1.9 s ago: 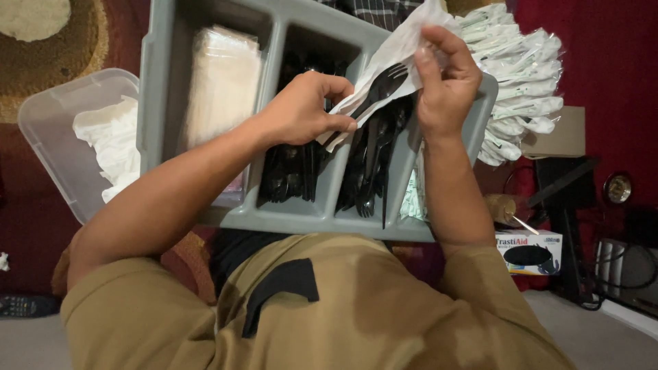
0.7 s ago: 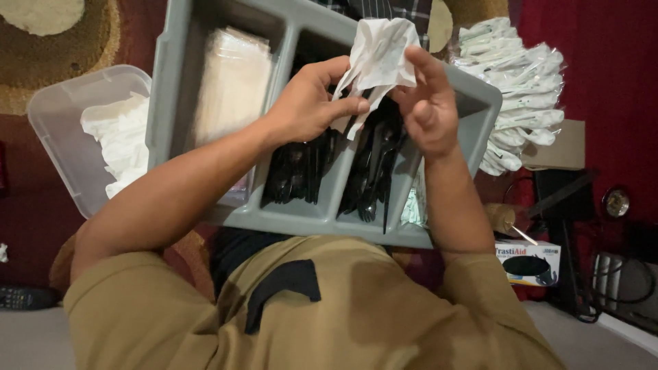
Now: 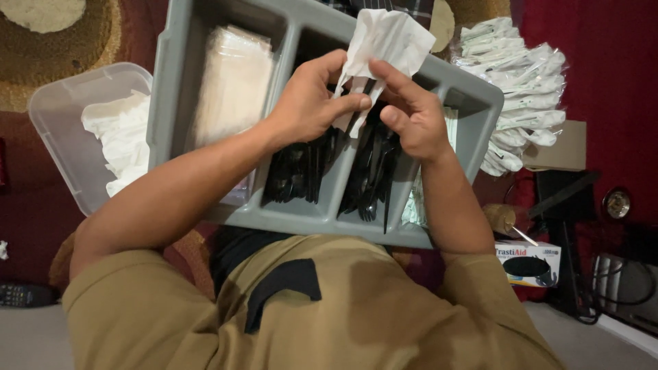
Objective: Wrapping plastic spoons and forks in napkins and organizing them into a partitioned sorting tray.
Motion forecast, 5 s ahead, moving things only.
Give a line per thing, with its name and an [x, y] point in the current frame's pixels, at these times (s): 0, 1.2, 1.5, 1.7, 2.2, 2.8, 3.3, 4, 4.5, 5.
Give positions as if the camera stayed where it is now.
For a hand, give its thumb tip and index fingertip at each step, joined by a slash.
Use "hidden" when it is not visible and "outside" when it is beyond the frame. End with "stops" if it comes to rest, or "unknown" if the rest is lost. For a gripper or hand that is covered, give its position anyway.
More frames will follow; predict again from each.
white paper napkin: [382, 49] [364, 82] [358, 81] [356, 84] [350, 90] [347, 84] [353, 80] [354, 82] [343, 91] [337, 87]
black plastic fork and spoon: [360, 90] [352, 130] [352, 107] [352, 108] [349, 114] [353, 104] [356, 100] [357, 101] [350, 104] [350, 94]
left hand: [369, 100]/[357, 87] [354, 75]/[357, 70] [349, 68]/[350, 65] [348, 66]/[350, 58] [355, 68]/[353, 34] [343, 47]/[347, 47] [348, 55]/[358, 35] [351, 59]/[360, 44] [351, 56]/[345, 59] [342, 42]/[337, 58]
right hand: [384, 110]/[376, 65] [355, 116]/[353, 111] [353, 111]/[372, 74] [354, 110]/[375, 64] [351, 112]/[387, 56] [354, 106]/[388, 68] [355, 102]/[372, 65] [361, 100]/[385, 60] [350, 111]/[374, 70] [354, 108]/[373, 69]

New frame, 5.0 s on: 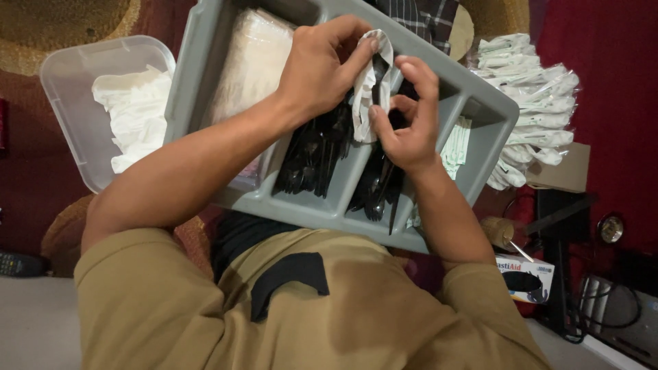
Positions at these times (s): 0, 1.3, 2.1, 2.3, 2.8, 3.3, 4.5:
white paper napkin: [365, 82] [379, 97] [370, 101] [369, 103] [366, 100] [406, 67] [427, 64]
black plastic fork and spoon: [376, 90] [385, 120] [373, 115] [370, 118] [366, 125] [399, 88] hidden
left hand: [377, 37]/[369, 53] [390, 78]/[393, 68] [386, 64]/[360, 83] [386, 67]/[368, 83] [391, 66]/[388, 69] [390, 73]/[400, 72] [399, 119]/[377, 114]
right hand: [377, 105]/[403, 68] [395, 93]/[395, 83] [390, 106]/[400, 81] [405, 99]/[402, 80] [381, 113]/[383, 81] [419, 85]/[429, 52] [420, 73]/[449, 46]

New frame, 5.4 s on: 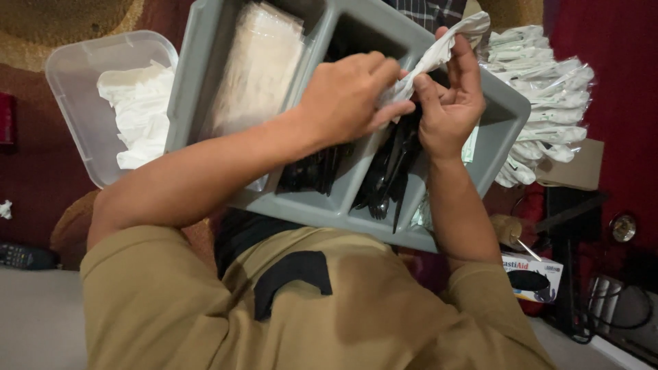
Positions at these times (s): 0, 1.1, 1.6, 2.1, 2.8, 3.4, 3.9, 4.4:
white paper napkin: [432, 60] [435, 50] [446, 51] [448, 51] [444, 51] [444, 43] [429, 47] [414, 39]
left hand: [411, 107]/[393, 79] [398, 93]/[394, 78] [408, 101]/[401, 85] [396, 87]/[403, 89] [401, 100]/[388, 84] [401, 93]/[410, 65] unknown
right hand: [420, 75]/[457, 38] [414, 76]/[457, 33] [418, 76]/[469, 36] [420, 76]/[474, 36] [415, 75]/[466, 37] [406, 79]/[467, 30] [406, 79]/[457, 29] [393, 74]/[430, 20]

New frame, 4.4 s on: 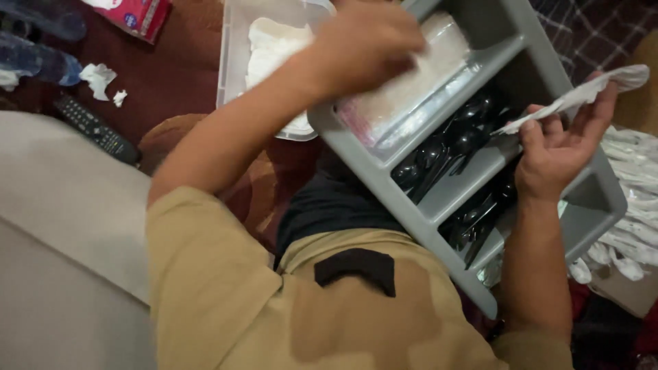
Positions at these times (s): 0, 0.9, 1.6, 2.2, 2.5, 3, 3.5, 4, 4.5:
white paper napkin: [578, 97] [572, 100] [579, 105] [567, 104] [572, 106] [599, 112] [575, 123] [537, 118] [535, 111]
clear plastic sleeve bag: hidden [623, 55] [532, 91] [536, 95] [535, 99] [573, 86] [567, 35] [582, 59] [592, 65]
left hand: [407, 65]/[403, 62] [597, 39]/[556, 63] [548, 86]/[539, 58] [546, 107]/[562, 54] [554, 103]/[577, 43] [555, 120]/[543, 121] [567, 41]/[547, 47] [577, 42]/[558, 52] [598, 69]/[589, 67]
right hand: [533, 119]/[610, 87] [529, 120]/[609, 90] [534, 127]/[616, 92] [533, 132]/[602, 94] [533, 124]/[609, 93] [553, 126]/[640, 105] [538, 137]/[611, 112] [509, 141]/[551, 116] [511, 135]/[552, 103]

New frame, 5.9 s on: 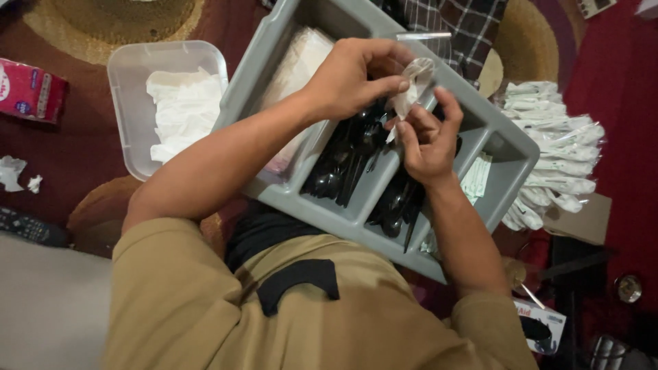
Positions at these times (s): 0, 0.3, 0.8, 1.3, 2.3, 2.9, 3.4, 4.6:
white paper napkin: [409, 90] [410, 87] [404, 82] [397, 51] [405, 55] [405, 54] [399, 57] [388, 38]
clear plastic sleeve bag: [419, 72] [418, 67] [413, 63] [396, 42] [404, 42] [404, 43] [396, 44] [374, 1]
left hand: [407, 82]/[414, 67] [403, 84]/[412, 71] [409, 97]/[399, 87] [410, 60]/[403, 43] [417, 69]/[416, 50] [415, 72]/[414, 56] [419, 82]/[408, 75] [405, 60]/[392, 62]
right hand: [402, 123]/[436, 92] [405, 119]/[461, 83] [404, 118]/[458, 81] [402, 120]/[438, 87] [410, 118]/[425, 103] [416, 105]/[424, 105] [426, 103]/[427, 99] [470, 176]/[477, 171]

